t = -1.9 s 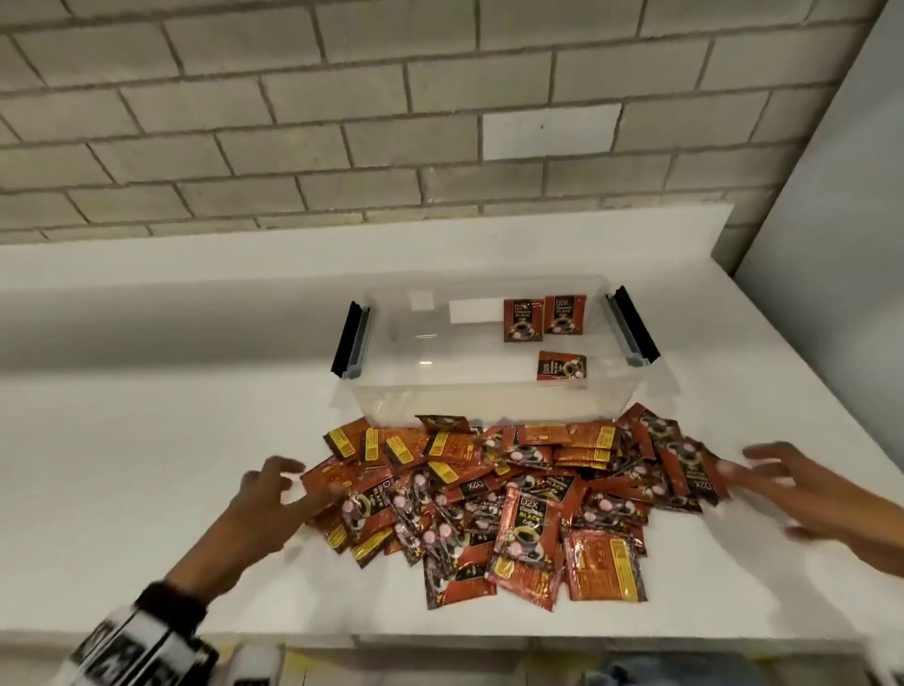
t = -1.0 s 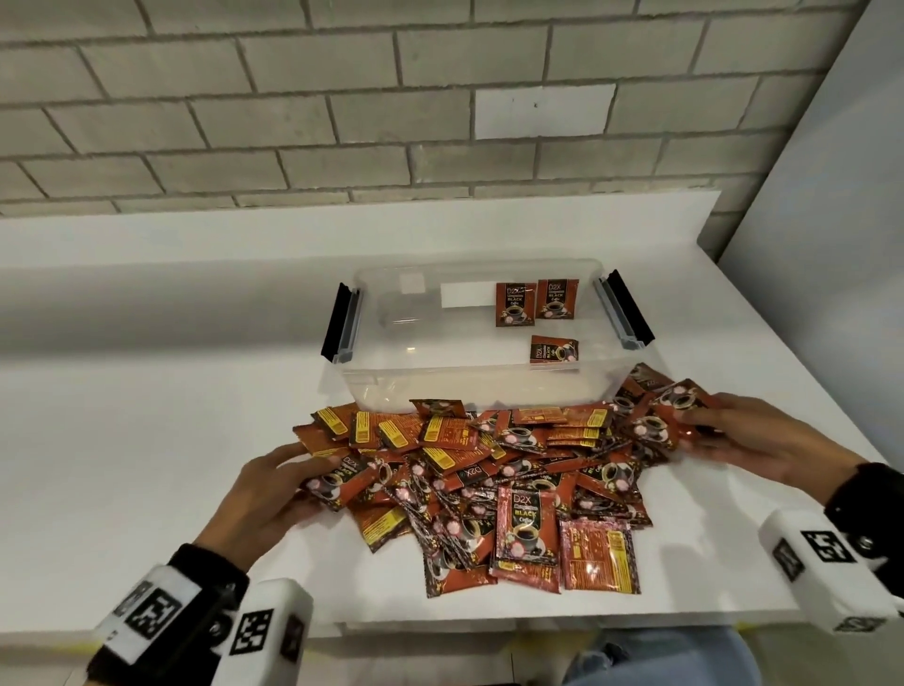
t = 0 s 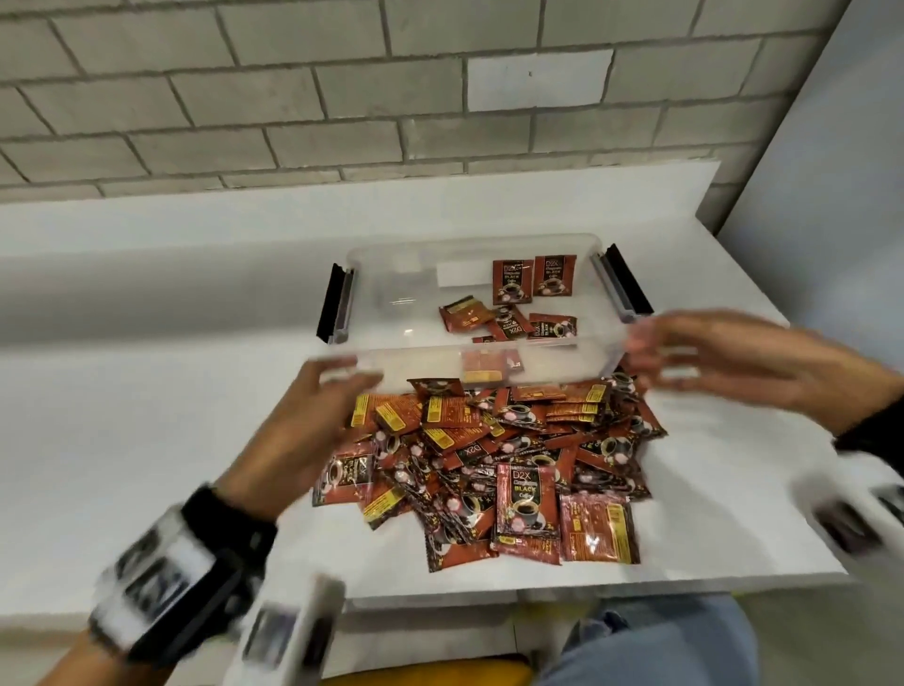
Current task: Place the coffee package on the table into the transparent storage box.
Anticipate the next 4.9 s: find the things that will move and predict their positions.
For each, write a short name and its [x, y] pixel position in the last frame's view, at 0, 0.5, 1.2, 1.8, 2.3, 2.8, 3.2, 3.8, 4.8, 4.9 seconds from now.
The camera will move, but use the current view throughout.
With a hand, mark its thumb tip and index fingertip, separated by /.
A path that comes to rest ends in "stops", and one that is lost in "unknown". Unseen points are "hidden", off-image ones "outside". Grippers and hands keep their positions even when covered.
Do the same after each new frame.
pile of red coffee sachets: [490, 460] [490, 460] [486, 436] [497, 437] [497, 437] [483, 437] [484, 424] [484, 425] [481, 438] [481, 438]
left hand: [383, 373]/[367, 362] [464, 508]/[438, 514] [489, 458]/[497, 464] [457, 282]/[464, 289] [388, 329]/[396, 327] [352, 416]/[336, 424] [392, 402]/[383, 405] [337, 407]/[340, 408] [413, 286]/[428, 289] [394, 283]/[399, 281]
right hand: [635, 327]/[622, 337] [594, 490]/[587, 502] [505, 466]/[503, 465] [536, 278]/[524, 285] [602, 295]/[586, 299] [614, 402]/[616, 407] [566, 382]/[563, 389] [641, 385]/[634, 381] [560, 257]/[547, 280] [607, 241]/[589, 252]

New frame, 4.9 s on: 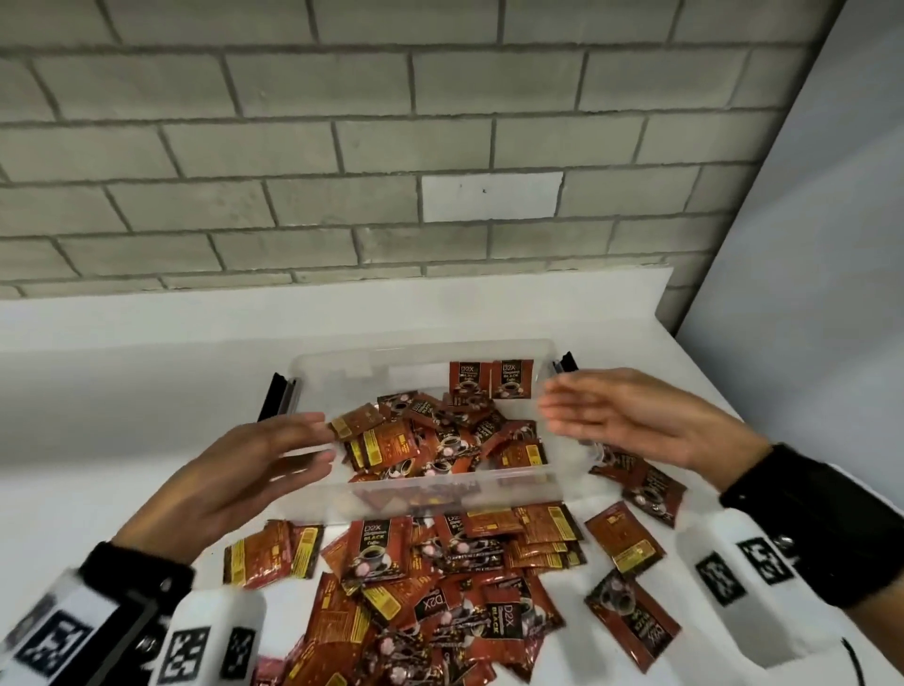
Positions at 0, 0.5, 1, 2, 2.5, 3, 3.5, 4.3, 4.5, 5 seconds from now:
pile of red coffee sachets: [435, 591] [435, 591] [435, 591] [435, 591] [435, 591] [436, 599] [439, 577] [433, 432] stops
left hand: [325, 431]/[334, 423] [224, 606]/[239, 564] [273, 570]/[245, 559] [330, 425]/[333, 419] outside/[251, 642] [344, 621]/[304, 588] [376, 575]/[365, 578] [376, 407]/[392, 429] [348, 505]/[354, 486] outside/[341, 593]
right hand: [563, 382]/[544, 390] [597, 520]/[599, 442] [584, 518]/[622, 489] [495, 363]/[515, 362] [620, 647]/[636, 588] [544, 517]/[552, 542] [516, 546]/[526, 533] [479, 427]/[479, 435] [538, 443]/[533, 437] [567, 667]/[554, 522]

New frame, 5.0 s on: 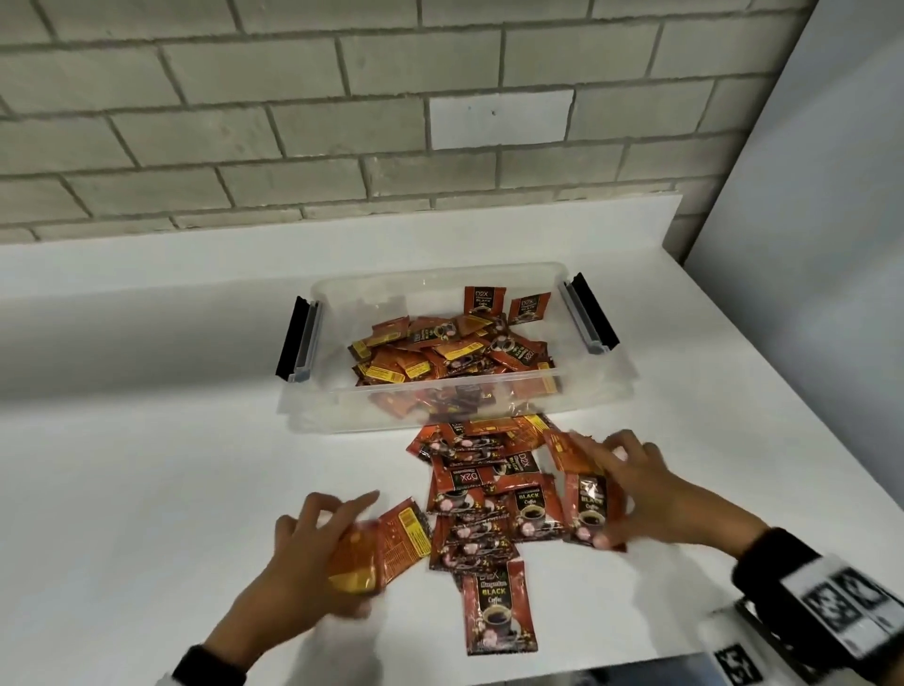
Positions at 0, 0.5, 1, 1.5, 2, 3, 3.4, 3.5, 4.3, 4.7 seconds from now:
left hand: [380, 604]/[377, 489] [420, 496]/[397, 481] [463, 473]/[443, 442] [420, 470]/[412, 428] [402, 321]/[391, 305] [474, 445]/[451, 445] [480, 434]/[475, 440] [484, 433]/[478, 436] [438, 424]/[429, 415] [528, 681]/[505, 485]
right hand: [583, 541]/[569, 425] [525, 470]/[538, 446] [481, 481]/[493, 444] [540, 448]/[530, 419] [504, 317]/[499, 305] [484, 444]/[513, 441] [485, 425]/[496, 434] [487, 429]/[495, 433] [552, 407]/[549, 406] [505, 572]/[515, 478]

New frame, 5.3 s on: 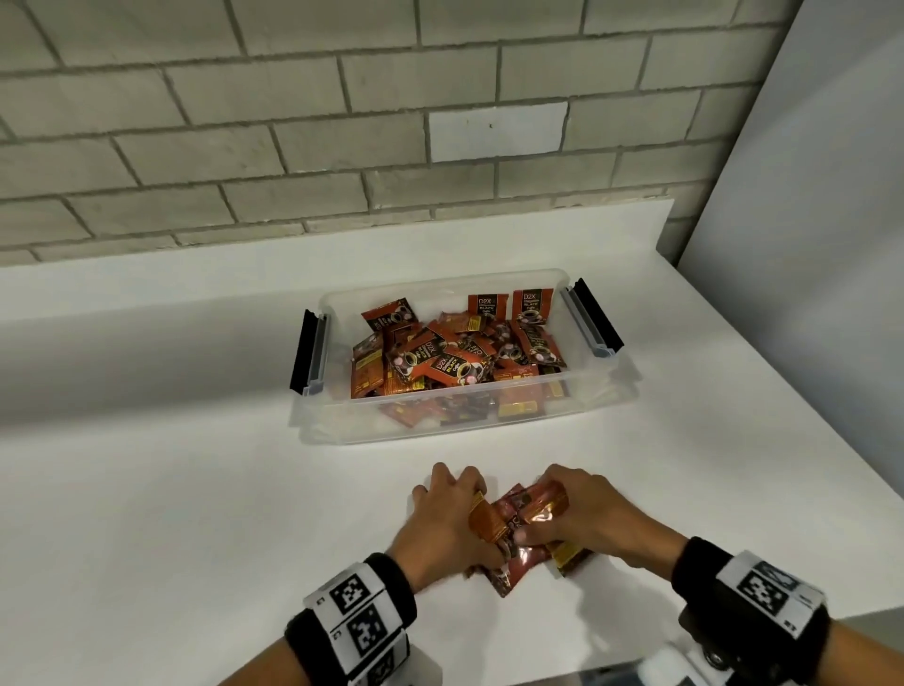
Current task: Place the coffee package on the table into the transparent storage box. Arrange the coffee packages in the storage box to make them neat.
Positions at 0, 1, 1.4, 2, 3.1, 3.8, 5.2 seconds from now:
clear plastic storage box: [458, 355] [458, 355] [458, 354] [455, 394] [452, 383] stops
pile of red coffee sachets: [455, 361] [455, 361] [454, 351] [457, 406] [428, 410] [414, 406] [408, 392]
left hand: [509, 556]/[489, 489] [497, 392]/[460, 378] [421, 334]/[411, 351] [405, 406]/[393, 416] [412, 434]/[387, 352] [383, 396]/[376, 407] [406, 400]/[389, 393]
right hand: [511, 539]/[531, 501] [480, 362]/[484, 396] [490, 320]/[508, 327] [514, 364]/[529, 349] [465, 395]/[489, 374] [461, 375]/[468, 387] [444, 437]/[462, 426]

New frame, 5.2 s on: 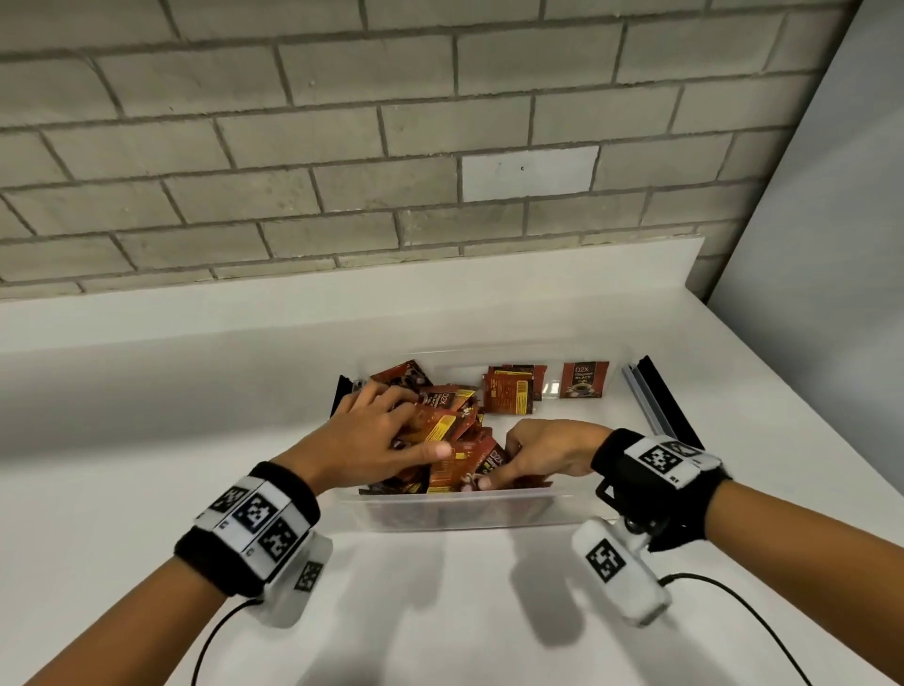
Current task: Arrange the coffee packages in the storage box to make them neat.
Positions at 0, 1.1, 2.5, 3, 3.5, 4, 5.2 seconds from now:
pile of red coffee sachets: [441, 436] [436, 440] [430, 439] [435, 442] [432, 443] [429, 445] [421, 460]
red coffee sachet: [583, 379] [583, 379] [583, 379] [588, 381] [573, 372] [571, 370] [582, 451]
left hand: [443, 448]/[421, 435] [425, 457]/[451, 423] [428, 448]/[438, 399] [427, 454]/[440, 414] [431, 457]/[441, 413] [430, 452]/[431, 404] [437, 478]/[421, 401]
right hand: [477, 484]/[497, 473] [486, 431]/[471, 421] [451, 489]/[444, 492] [569, 420]/[567, 433] [566, 410]/[546, 394] [556, 404]/[520, 385] [549, 446]/[563, 436]

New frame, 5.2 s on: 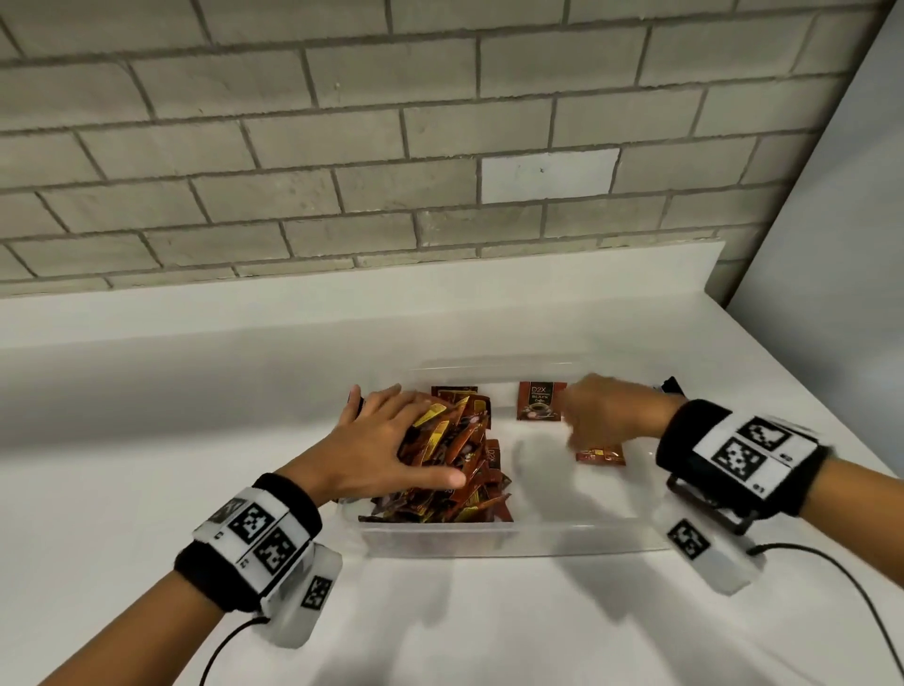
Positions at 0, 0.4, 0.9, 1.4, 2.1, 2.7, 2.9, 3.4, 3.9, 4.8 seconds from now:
pile of red coffee sachets: [442, 458] [450, 457] [452, 459] [453, 458] [451, 456] [416, 447] stops
red coffee sachet: [600, 454] [591, 439] [587, 406] [594, 396] stops
small stack of red coffee sachets: hidden hidden hidden hidden [408, 453] [373, 411] [414, 403] [499, 413] [520, 431] [505, 434]
left hand: [456, 477]/[439, 400] [450, 476]/[438, 397] [429, 492]/[433, 418] [420, 496]/[432, 422] [407, 475]/[423, 420] [387, 414]/[374, 378] [428, 406]/[397, 351] [506, 416]/[502, 398] [544, 418]/[496, 387] [508, 441]/[512, 402]
right hand: [567, 448]/[581, 439] [601, 478]/[577, 417] [591, 408]/[585, 406] [612, 373]/[593, 378] [607, 368]/[586, 372] [584, 358]/[598, 350] [549, 349]/[555, 362] [498, 405]/[486, 385] [516, 416]/[507, 379] [521, 425]/[520, 374]

